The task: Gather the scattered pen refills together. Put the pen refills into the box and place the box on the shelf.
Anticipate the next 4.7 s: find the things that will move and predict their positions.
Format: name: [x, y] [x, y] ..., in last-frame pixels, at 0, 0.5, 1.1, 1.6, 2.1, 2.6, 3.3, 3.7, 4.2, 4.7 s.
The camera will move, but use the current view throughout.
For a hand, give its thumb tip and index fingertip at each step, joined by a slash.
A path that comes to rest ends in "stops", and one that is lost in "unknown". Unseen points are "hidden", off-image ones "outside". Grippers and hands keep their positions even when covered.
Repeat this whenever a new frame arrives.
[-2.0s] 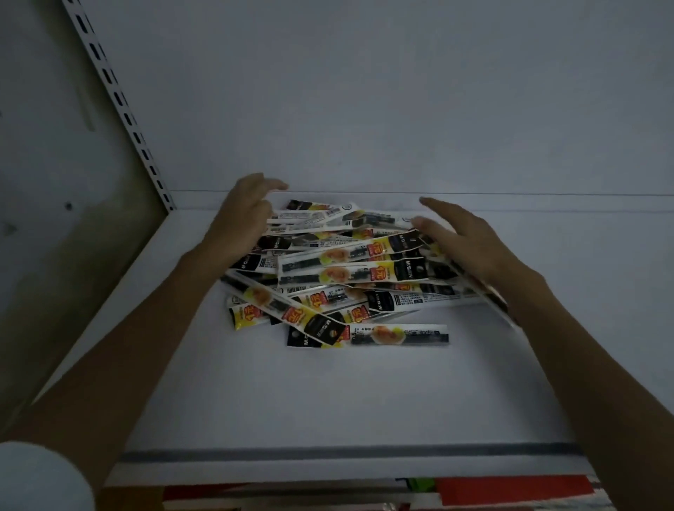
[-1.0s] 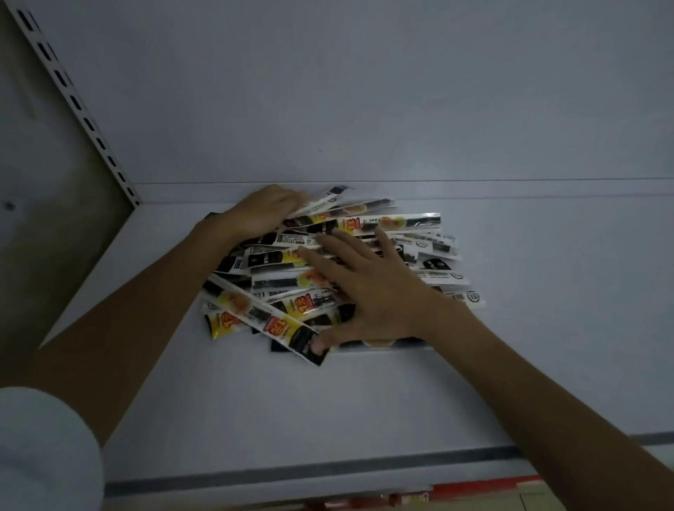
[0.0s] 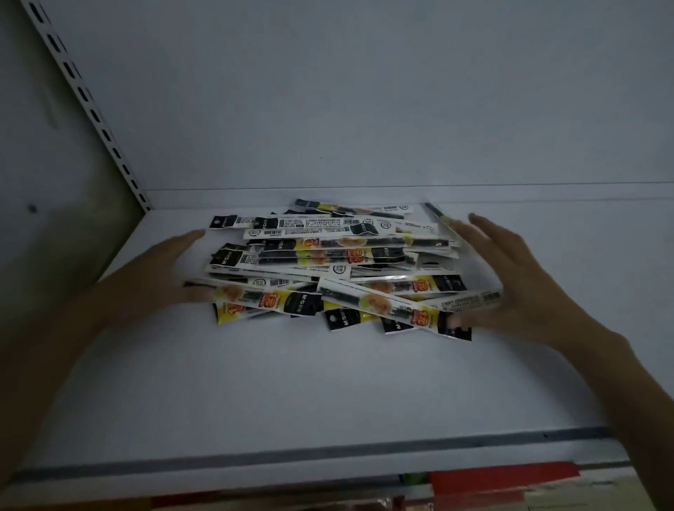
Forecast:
pile of packaged pen refills: [342, 269] [342, 271] [337, 275] [336, 273] [328, 285] [322, 273] [326, 279] [329, 273] [317, 272] [321, 285]
left hand: [217, 295]/[216, 224] [257, 303]/[226, 236] [271, 283]/[221, 224] [271, 307]/[225, 249] [304, 321]/[234, 246] [343, 351]/[256, 244] [264, 198]/[262, 211] [341, 375]/[303, 257] [281, 269]/[251, 211] [210, 228]/[227, 229]
right hand: [446, 323]/[455, 221] [465, 244]/[478, 253] [396, 289]/[405, 207] [450, 305]/[478, 238] [406, 269]/[440, 221] [387, 200]/[417, 195] [387, 213]/[384, 226] [357, 192]/[367, 197] [331, 232]/[327, 223] [328, 228]/[330, 218]

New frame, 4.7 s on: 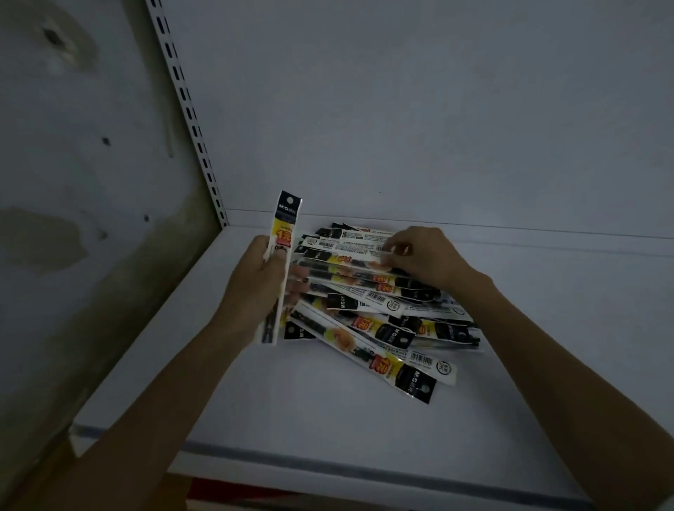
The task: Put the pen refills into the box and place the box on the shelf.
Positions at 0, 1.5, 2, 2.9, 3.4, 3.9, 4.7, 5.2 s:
bunch of packaged pen refills: [278, 266] [298, 255] [343, 229] hidden outside outside outside outside
left hand: [280, 248]/[295, 251] [308, 241]/[313, 250] [354, 213]/[361, 208] unknown

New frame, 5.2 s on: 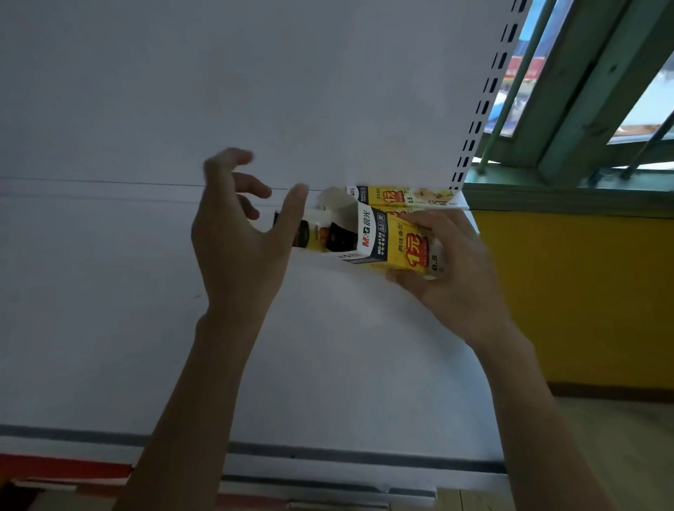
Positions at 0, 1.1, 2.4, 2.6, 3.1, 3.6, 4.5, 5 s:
left hand: [298, 179]/[261, 162] [226, 308]/[205, 270] outside outside outside outside outside outside
right hand: [387, 277]/[403, 219] [241, 224]/[241, 174] outside outside outside outside outside outside

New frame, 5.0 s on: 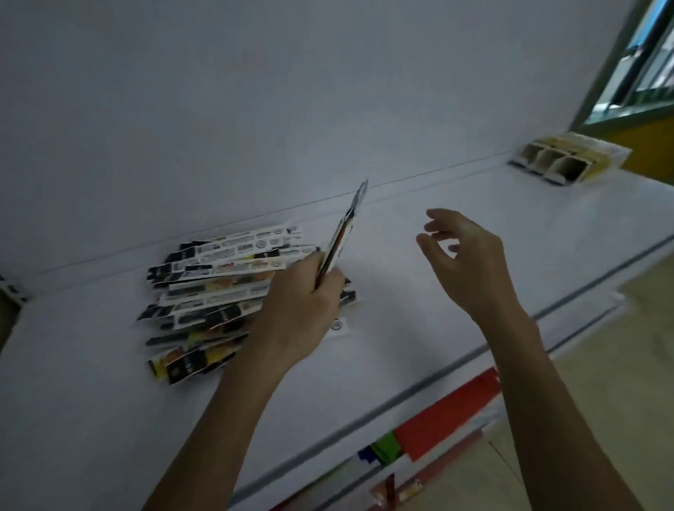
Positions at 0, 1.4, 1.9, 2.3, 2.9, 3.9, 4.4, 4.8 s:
yellow pen refill box: [584, 165] [584, 165] [580, 167] [597, 169] [611, 150] [617, 149] [621, 151] [613, 155]
bunch of packaged pen refills: [337, 242] outside [583, 143] [589, 139] [612, 142] hidden hidden hidden
left hand: [335, 265]/[335, 286] outside [594, 140]/[595, 144] [595, 135]/[587, 136] [628, 134]/[616, 136] [608, 149]/[607, 143] [592, 158]/[589, 153] [591, 160]/[575, 157]
right hand: [419, 232]/[426, 207] outside [598, 160]/[583, 143] [615, 163]/[598, 144] [621, 161]/[609, 135] [614, 161]/[598, 137] [612, 163]/[593, 141] [600, 165]/[580, 147]

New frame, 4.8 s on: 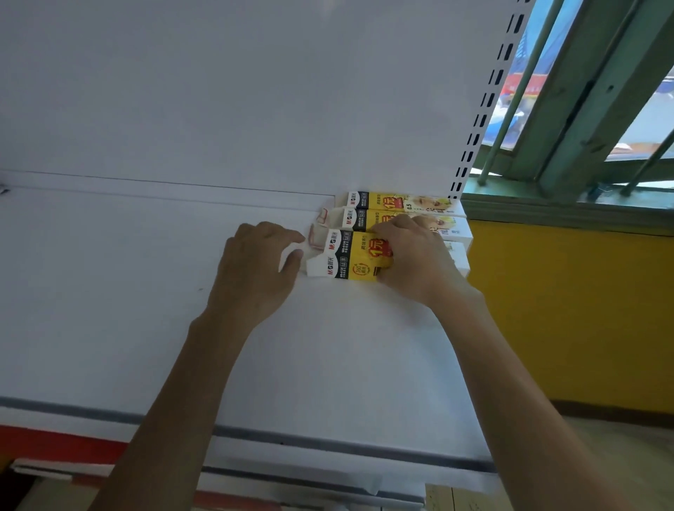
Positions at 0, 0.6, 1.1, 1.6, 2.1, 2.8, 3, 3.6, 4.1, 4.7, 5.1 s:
bunch of packaged pen refills: hidden hidden hidden hidden outside outside outside outside outside outside [150, 319]
left hand: [296, 245]/[299, 231] outside outside outside outside outside outside outside outside outside [128, 340]/[149, 351]
right hand: [378, 265]/[369, 223] outside outside outside outside outside outside outside outside [4, 318]/[40, 304] [233, 473]/[263, 439]

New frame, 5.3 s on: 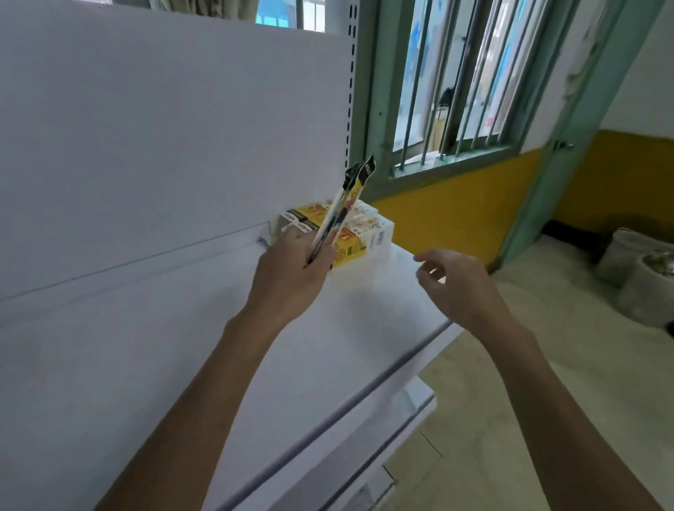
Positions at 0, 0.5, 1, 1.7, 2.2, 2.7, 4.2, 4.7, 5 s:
yellow pen refill box: [350, 242] [336, 249] [341, 246] [355, 226] [356, 238] [358, 248] hidden hidden hidden
bunch of packaged pen refills: [333, 223] [255, 194] [262, 231] [321, 228] hidden hidden hidden hidden hidden
left hand: [333, 232]/[327, 258] [265, 203]/[266, 221] [283, 228]/[282, 233] [323, 226]/[325, 218] [311, 248]/[300, 240] outside unknown
right hand: [419, 267]/[411, 256] [344, 250]/[329, 221] [350, 256]/[332, 228] [355, 245]/[338, 213] [350, 249]/[329, 224] [54, 412]/outside unknown

